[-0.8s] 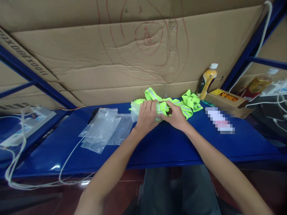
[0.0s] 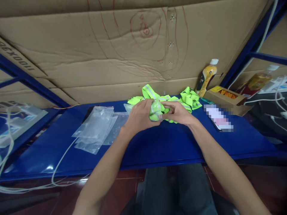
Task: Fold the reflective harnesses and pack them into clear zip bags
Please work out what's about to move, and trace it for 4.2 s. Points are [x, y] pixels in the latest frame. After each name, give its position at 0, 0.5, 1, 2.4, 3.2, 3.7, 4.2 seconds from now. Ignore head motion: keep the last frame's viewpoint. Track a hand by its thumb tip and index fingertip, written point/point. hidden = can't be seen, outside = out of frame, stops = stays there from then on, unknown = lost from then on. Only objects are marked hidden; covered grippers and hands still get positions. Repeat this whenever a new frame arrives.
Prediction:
folded neon reflective harness: [156, 110] [156, 109] [148, 105] [159, 116] [162, 115] [157, 117] [157, 117]
clear zip bag: [144, 111] [145, 111] [148, 104] [159, 109] [163, 109] [157, 113] [157, 113]
left hand: [158, 118]/[156, 103] [160, 114]/[156, 104] [158, 106]/[145, 99] [161, 108]/[161, 102] [166, 112]/[163, 107] [153, 98]/[153, 101] [150, 98]/[152, 101]
right hand: [158, 120]/[154, 108] [159, 116]/[156, 112] [160, 103]/[159, 98] [156, 109]/[167, 112] [163, 102]/[161, 102] [166, 96]/[167, 102] [167, 98]/[169, 100]

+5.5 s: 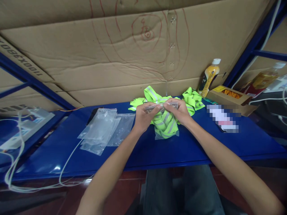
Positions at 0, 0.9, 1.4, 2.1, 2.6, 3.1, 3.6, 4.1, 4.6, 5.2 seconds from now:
folded neon reflective harness: [165, 123] [145, 104] [119, 106] stops
clear zip bag: [165, 120] [143, 98] [118, 105] stops
clear zip bag: [99, 125] [99, 125] [99, 125] [102, 132] [134, 106] [163, 103] [158, 100] [161, 107] [154, 107] [118, 118]
left hand: [163, 106]/[160, 109] [144, 97]/[139, 92] [107, 98]/[101, 95] [106, 121]/[92, 124] [105, 104]/[101, 104] [167, 120]/[158, 88] [155, 110]/[149, 88] [161, 117]/[154, 90] [152, 112]/[149, 93] [137, 113]/[125, 95]
right hand: [162, 106]/[166, 109] [172, 94]/[167, 100] [161, 105]/[162, 110] [159, 109]/[162, 114] [162, 101]/[161, 103] [164, 106]/[165, 108] [166, 101]/[168, 99] [164, 107]/[159, 103] [165, 108]/[159, 103] [164, 99]/[166, 96]

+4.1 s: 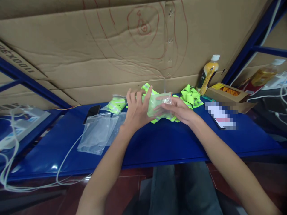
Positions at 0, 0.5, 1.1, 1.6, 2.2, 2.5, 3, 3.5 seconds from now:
clear zip bag: [157, 105] [149, 104] [114, 117] [109, 118] stops
neon reflective harness with black buckle: [159, 109] [159, 109] [159, 99] [175, 46] [149, 64] [152, 76] [155, 90] [164, 90]
left hand: [159, 115]/[152, 88] [150, 110]/[146, 90] [134, 111]/[122, 93] [160, 58]/[164, 63] [156, 66]/[154, 67] [153, 75]/[153, 75] [162, 72]/[162, 63] [170, 73]/[165, 64]
right hand: [161, 105]/[156, 101] [162, 106]/[156, 101] [162, 97]/[163, 94] [176, 42]/[171, 38] [168, 49]/[169, 54] [165, 70]/[158, 74] [157, 71]/[161, 67] [169, 63]/[167, 61]

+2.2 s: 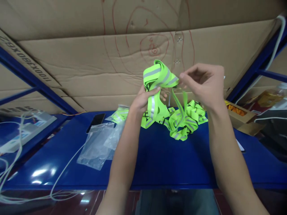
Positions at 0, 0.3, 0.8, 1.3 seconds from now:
neon reflective harness with black buckle: [159, 87] [161, 96] [162, 111] [171, 111]
left hand: [165, 88]/[163, 86] [161, 96]/[161, 93] [171, 95]/[171, 86] [177, 95]/[174, 86]
right hand: [178, 76]/[178, 80] [173, 93]/[166, 94] [166, 93]/[169, 88] [178, 87]/[175, 83]

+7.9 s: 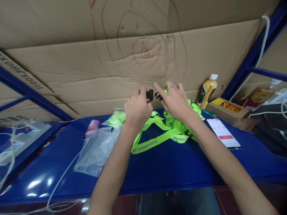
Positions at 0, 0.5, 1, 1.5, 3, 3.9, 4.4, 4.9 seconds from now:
neon reflective harness with black buckle: [164, 125] [165, 127] [165, 129] [161, 127] [161, 121] [163, 115] [165, 110] [164, 111]
left hand: [145, 102]/[146, 96] [150, 104]/[148, 97] [149, 104]/[147, 94] [148, 100]/[147, 87] [160, 99]/[157, 93] [164, 102]/[159, 93] [164, 92]/[165, 90] [158, 89]/[162, 95]
right hand: [163, 98]/[154, 85] [166, 97]/[159, 84] [163, 100]/[156, 85] [154, 106]/[148, 87] [162, 104]/[164, 103] [164, 103]/[170, 101] [161, 92]/[166, 94] unknown

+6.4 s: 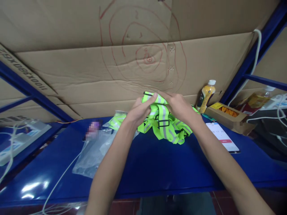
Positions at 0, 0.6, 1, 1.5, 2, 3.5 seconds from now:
neon reflective harness with black buckle: [161, 113] [163, 112] [160, 108] [166, 110] [159, 107] [154, 104]
left hand: [161, 97]/[159, 100] [166, 109]/[163, 102] [159, 94]/[160, 99] [169, 115]/[167, 101] [160, 94]/[165, 97] [161, 101]/[157, 99]
right hand: [167, 102]/[156, 94] [168, 111]/[169, 109] [164, 103]/[156, 97] [167, 112]/[166, 106] [166, 101]/[158, 91] [165, 107]/[155, 94]

